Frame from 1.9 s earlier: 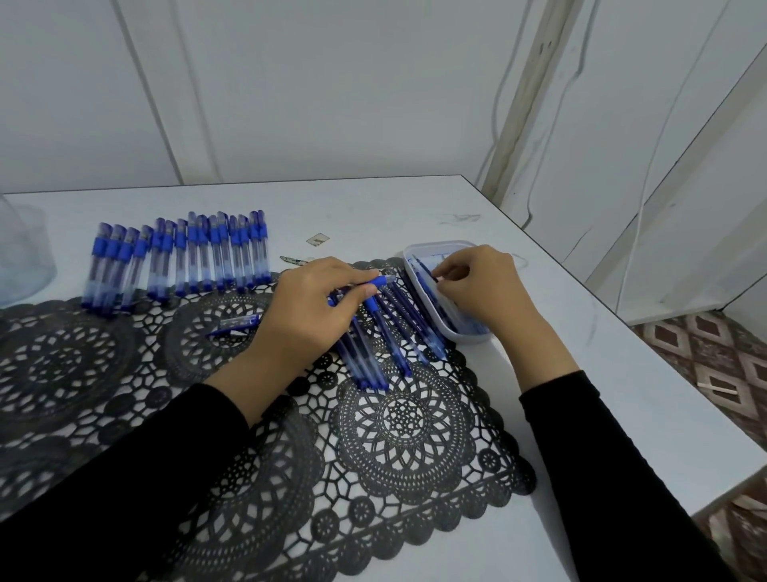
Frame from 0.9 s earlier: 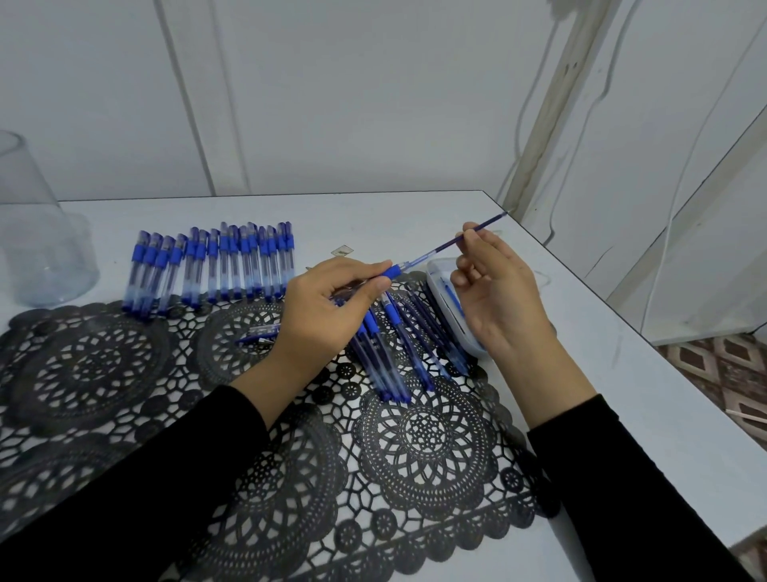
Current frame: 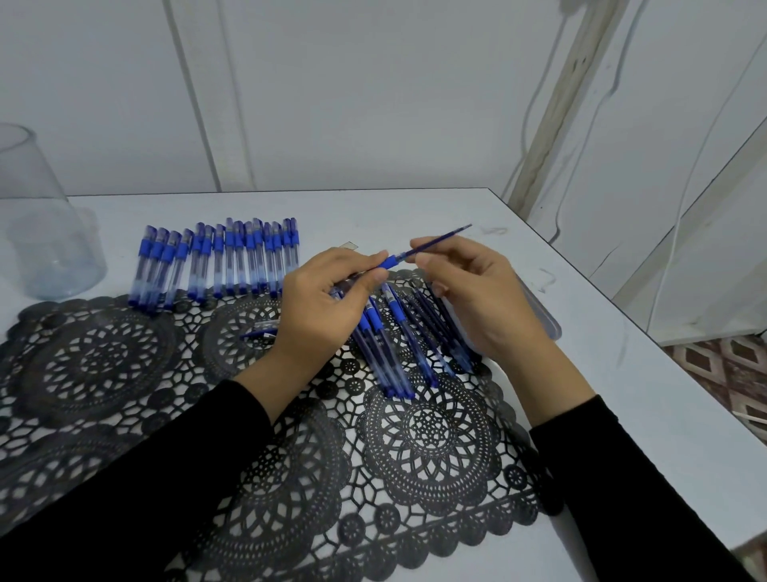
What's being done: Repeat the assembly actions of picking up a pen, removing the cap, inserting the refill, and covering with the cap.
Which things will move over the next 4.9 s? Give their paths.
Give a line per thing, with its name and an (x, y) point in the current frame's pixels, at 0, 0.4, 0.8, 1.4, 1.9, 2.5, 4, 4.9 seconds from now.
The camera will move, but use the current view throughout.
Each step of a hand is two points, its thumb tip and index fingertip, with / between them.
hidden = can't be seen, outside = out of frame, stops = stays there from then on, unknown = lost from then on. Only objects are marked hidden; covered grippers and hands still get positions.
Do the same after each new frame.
clear pen with blue grip: (360, 276) (362, 278) (359, 276) (251, 295) (190, 323) (190, 325) (198, 331) (196, 330)
blue ink refill: (434, 242) (431, 249) (412, 253) hidden hidden hidden hidden hidden
small silver pen tip cone: hidden hidden hidden hidden (273, 337) (274, 298) (251, 314) (252, 315)
left hand: (379, 270)/(377, 248) (382, 273)/(382, 250) (380, 272)/(378, 248) (272, 288)/(270, 263) (210, 318)/(209, 294) (211, 322)/(211, 295) (219, 330)/(218, 301) (219, 329)/(219, 300)
right hand: (420, 259)/(414, 244) (421, 254)/(417, 243) (416, 256)/(411, 241) (330, 296)/(320, 294) (266, 338)/(267, 330) (273, 306)/(270, 298) (251, 317)/(247, 306) (248, 316)/(245, 305)

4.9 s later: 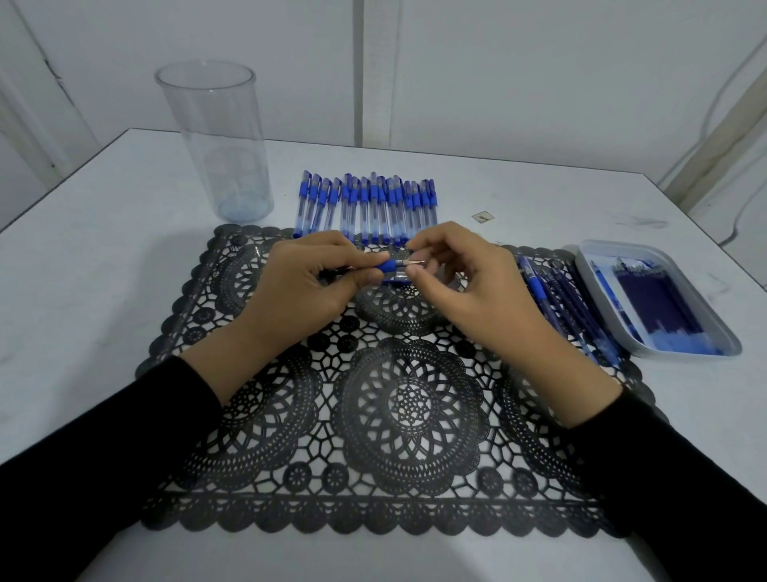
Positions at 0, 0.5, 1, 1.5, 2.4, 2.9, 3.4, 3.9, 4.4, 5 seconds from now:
clear pen with blue grip: (349, 270) (336, 266) (335, 263) (348, 275) (407, 251) (487, 314) (491, 322) (495, 316) stops
clear pen cap with blue clip: (399, 280) (404, 279) (427, 259) (416, 267) (459, 211) (462, 256) (460, 272) stops
clear pen cap with blue clip: (431, 187) (431, 187) (431, 187) (431, 187) (431, 187) (431, 187) (431, 187) (431, 187) (436, 186) (407, 182)
small silver pen tip cone: (413, 263) (399, 257) (399, 252) hidden hidden hidden hidden hidden hidden hidden
left hand: (378, 271)/(383, 244) (363, 266)/(367, 241) (368, 265)/(371, 238) (377, 278)/(381, 251) (361, 243)/(378, 219) (378, 289)/(373, 235) (379, 283)/(368, 226) (409, 232)/(404, 197) (406, 234)/(402, 196) (404, 203)/(394, 173)
right hand: (410, 264)/(409, 253) (418, 270)/(417, 256) (435, 262)/(431, 256) (413, 270)/(408, 258) (461, 215)/(469, 198) (464, 245)/(462, 233) (457, 253)/(454, 247) (438, 207)/(433, 198) (434, 209)/(437, 214) (436, 208)/(436, 206)

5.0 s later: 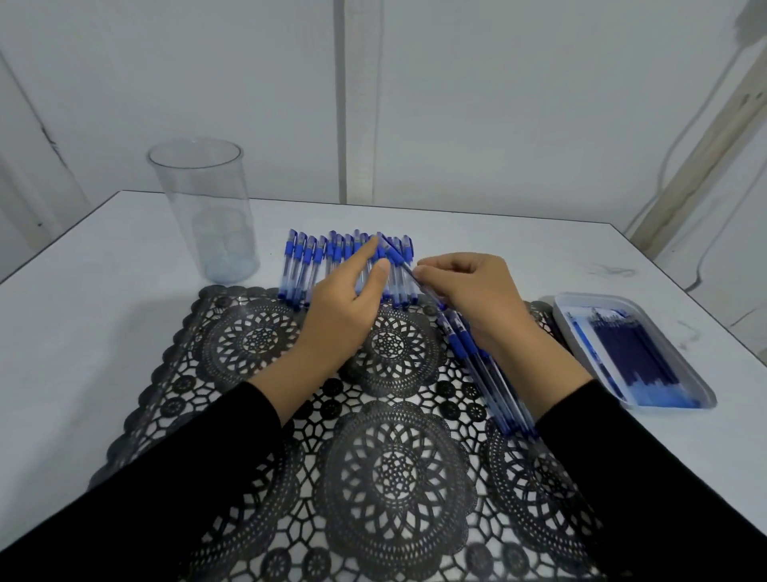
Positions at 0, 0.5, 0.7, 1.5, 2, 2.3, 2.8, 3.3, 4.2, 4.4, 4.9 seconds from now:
clear pen with blue grip: (413, 276) (375, 285) (343, 293) (328, 353) (310, 334) (312, 336) (323, 348) stops
clear pen cap with blue clip: (387, 245) (363, 220) (373, 255) (389, 344) (392, 337) (393, 346) (384, 352) stops
small silver pen tip cone: hidden hidden hidden hidden (369, 313) (370, 316) (387, 332) (387, 333) (389, 342) stops
left hand: (384, 265)/(375, 236) (371, 266)/(356, 228) (344, 287)/(360, 253) (352, 343)/(377, 322) (342, 324)/(354, 300) (345, 326)/(350, 306) (357, 338)/(363, 313) (359, 338)/(361, 314) (359, 345)/(363, 321) stops
right hand: (416, 269)/(416, 268) (394, 295)/(392, 280) (404, 301)/(405, 280) (389, 328)/(381, 332) (398, 332)/(389, 331) (399, 352)/(392, 339) (389, 325)/(383, 332) (386, 323)/(386, 338) (387, 341)/(383, 339) (386, 340)/(382, 331) (389, 345)/(388, 338)

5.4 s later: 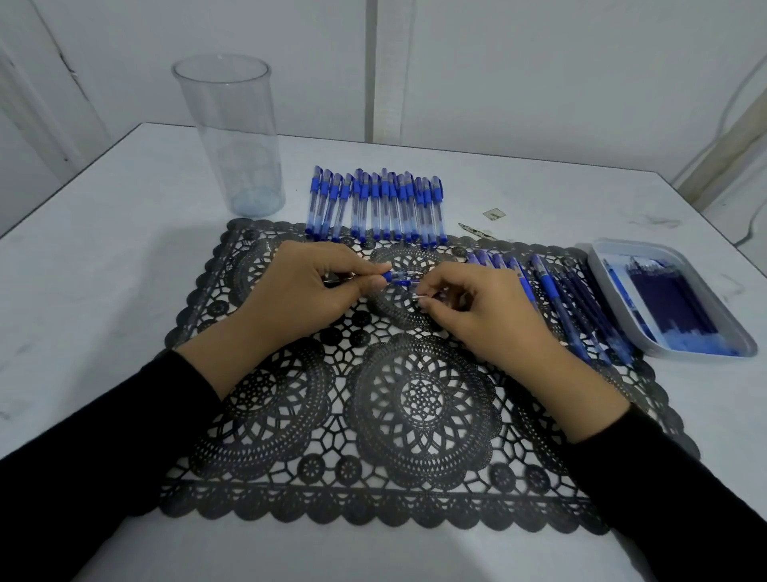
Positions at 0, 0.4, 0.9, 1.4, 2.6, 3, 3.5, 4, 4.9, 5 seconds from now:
clear pen with blue grip: (352, 277) (356, 281) (358, 279) (345, 269) (487, 263) (499, 269) (542, 271) (536, 273) (459, 261) (459, 262)
blue ink refill: hidden hidden (415, 279) (430, 257) (602, 308) (587, 314) hidden hidden hidden hidden
blue ink refill: hidden hidden hidden hidden hidden hidden hidden (620, 281) (589, 226) (587, 226)
left hand: (381, 278)/(385, 256) (383, 283)/(390, 260) (389, 278)/(393, 256) (373, 267)/(378, 243) (521, 259)/(522, 244) (531, 265)/(532, 251) (574, 267)/(578, 252) (565, 270)/(572, 254) (495, 255)/(495, 232) (494, 257)/(496, 232)
right hand: (422, 301)/(417, 295) (429, 300)/(425, 291) (408, 287)/(403, 267) (462, 258)/(461, 248) (579, 260)/(584, 268) (569, 267)/(571, 274) (653, 275)/(648, 275) (645, 283)/(626, 286) (602, 223)/(601, 214) (596, 225)/(597, 215)

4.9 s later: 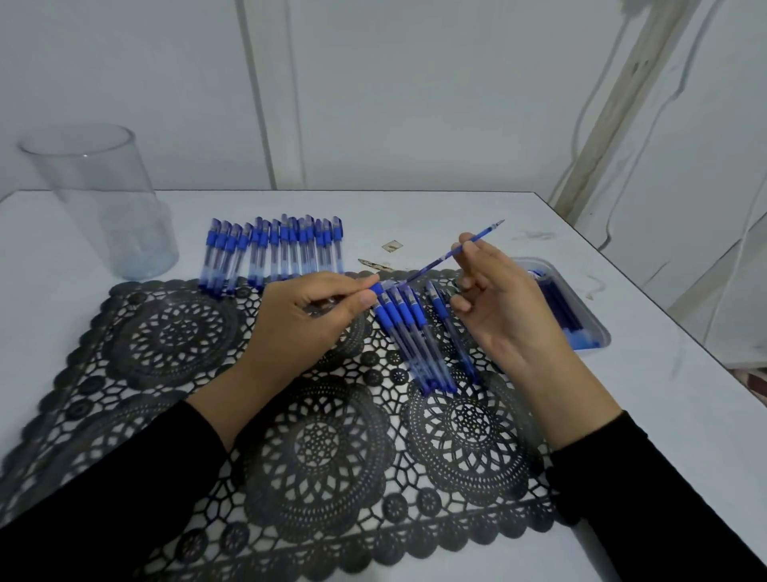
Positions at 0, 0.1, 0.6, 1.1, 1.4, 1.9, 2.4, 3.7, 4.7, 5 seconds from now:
clear pen with blue grip: (339, 300) (339, 301) (340, 303) (337, 297) (336, 298) (330, 298) (252, 306) (235, 330) (246, 338) (244, 339)
blue ink refill: (451, 253) (449, 254) (447, 254) (407, 269) (394, 275) (383, 283) hidden hidden hidden hidden
small silver pen tip cone: hidden hidden hidden hidden hidden hidden hidden (309, 308) (302, 323) (302, 322)
left hand: (369, 291)/(369, 269) (369, 292)/(370, 269) (369, 295)/(369, 271) (362, 287)/(361, 267) (362, 288)/(361, 268) (361, 289)/(359, 269) (280, 297)/(284, 279) (266, 325)/(266, 296) (279, 333)/(277, 306) (277, 333)/(275, 304)
right hand: (460, 250)/(458, 242) (455, 252)/(455, 243) (456, 251)/(456, 244) (415, 260)/(402, 265) (415, 269)/(406, 263) (392, 281)/(392, 275) (338, 302)/(333, 300) (313, 315)/(308, 304) (297, 317)/(302, 334) (301, 315)/(300, 325)

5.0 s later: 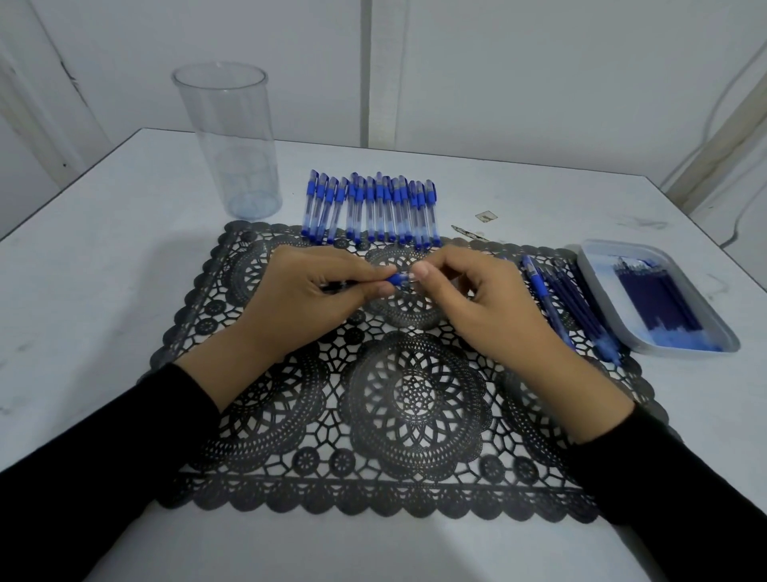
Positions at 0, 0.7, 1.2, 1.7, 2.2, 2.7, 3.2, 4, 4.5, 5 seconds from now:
clear pen with blue grip: (356, 284) (357, 282) (358, 283) (346, 270) (344, 274) (357, 278) (389, 254) (570, 307) (562, 337) (540, 316)
clear pen with blue grip: (548, 306) (548, 306) (548, 306) (548, 306) (548, 306) (548, 306) (548, 306) (548, 306) (538, 311) (524, 315)
clear pen cap with blue clip: hidden hidden hidden (412, 281) (436, 259) (425, 273) (449, 229) (558, 246) (538, 256) (520, 265)
small silver pen tip cone: (413, 276) (418, 275) (415, 277) (407, 257) (409, 266) hidden hidden hidden hidden hidden
left hand: (387, 283)/(388, 255) (387, 283)/(388, 254) (387, 284)/(390, 254) (366, 273)/(370, 241) (367, 275)/(372, 245) (378, 282)/(378, 251) (396, 255)/(399, 225) (449, 245)/(440, 210) (435, 247)/(428, 212) (435, 246)/(427, 211)
right hand: (414, 269)/(410, 279) (414, 280)/(410, 270) (415, 278)/(411, 272) (425, 285)/(419, 258) (447, 265)/(439, 252) (426, 275)/(419, 257) (454, 231)/(460, 213) (559, 228)/(556, 225) (516, 253)/(513, 255) (523, 249)/(522, 262)

